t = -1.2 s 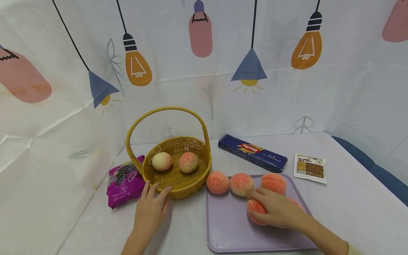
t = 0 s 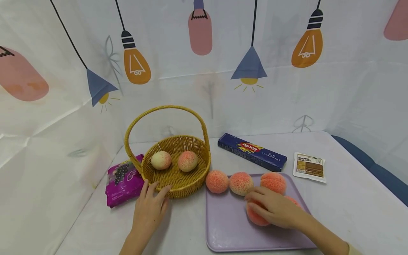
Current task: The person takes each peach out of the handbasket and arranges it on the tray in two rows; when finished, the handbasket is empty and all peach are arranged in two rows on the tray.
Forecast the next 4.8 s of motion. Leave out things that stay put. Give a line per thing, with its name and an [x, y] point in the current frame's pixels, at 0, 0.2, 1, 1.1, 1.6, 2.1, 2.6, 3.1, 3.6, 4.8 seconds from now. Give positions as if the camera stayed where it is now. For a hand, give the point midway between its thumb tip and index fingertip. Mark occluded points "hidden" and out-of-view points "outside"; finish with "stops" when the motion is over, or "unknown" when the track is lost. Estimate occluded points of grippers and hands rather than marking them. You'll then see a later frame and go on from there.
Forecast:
right hand: [249, 207] [250, 207] [247, 213] [247, 212] [246, 203] [227, 190] [199, 179] [186, 175] [180, 172] [179, 164]

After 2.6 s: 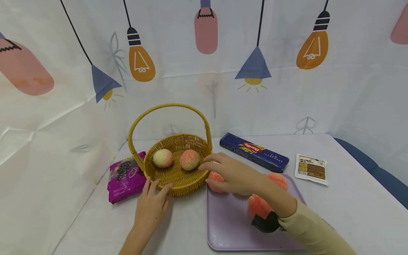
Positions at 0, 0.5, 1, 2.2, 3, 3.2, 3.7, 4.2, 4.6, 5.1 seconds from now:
right hand: [202, 177] [189, 173] [182, 170] [181, 163] [181, 165] [181, 164] [181, 160] [185, 166] [183, 166] [184, 163]

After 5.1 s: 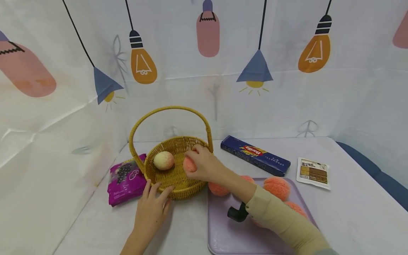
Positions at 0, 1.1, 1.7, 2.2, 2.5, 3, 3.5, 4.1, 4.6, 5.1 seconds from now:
pink and yellow peach: [193, 164] [228, 192] [232, 200] [232, 207] [233, 210] [238, 212] stops
right hand: [185, 165] [222, 197] [226, 208] [226, 217] [227, 220] [231, 223] [233, 223] [230, 221] [231, 224] [233, 218]

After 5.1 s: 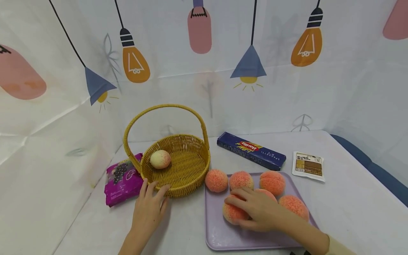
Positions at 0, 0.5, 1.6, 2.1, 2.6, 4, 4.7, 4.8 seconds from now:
pink and yellow peach: [235, 210] [235, 211] [225, 203] [224, 202] stops
right hand: [230, 214] [230, 215] [223, 211] [221, 210] [215, 211] [177, 186] [160, 177] [160, 174]

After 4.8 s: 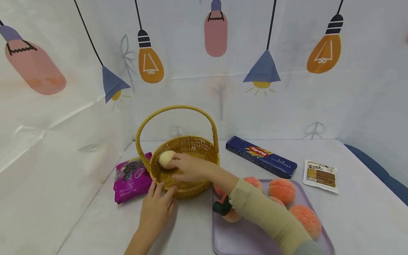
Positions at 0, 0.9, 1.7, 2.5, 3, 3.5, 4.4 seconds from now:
right hand: [169, 175] [170, 162] [164, 159] [162, 160] [159, 166] [158, 167] [167, 156]

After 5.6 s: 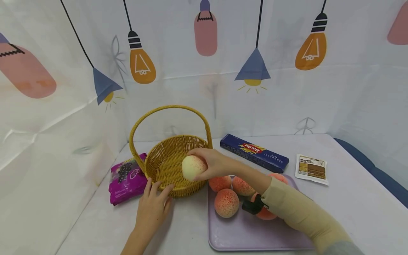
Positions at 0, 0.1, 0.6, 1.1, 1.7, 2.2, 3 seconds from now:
pale cream peach: [194, 168] [196, 170] [200, 183] [205, 195] [213, 205] [215, 208] [215, 212]
right hand: [190, 170] [191, 171] [195, 186] [201, 199] [207, 210] stops

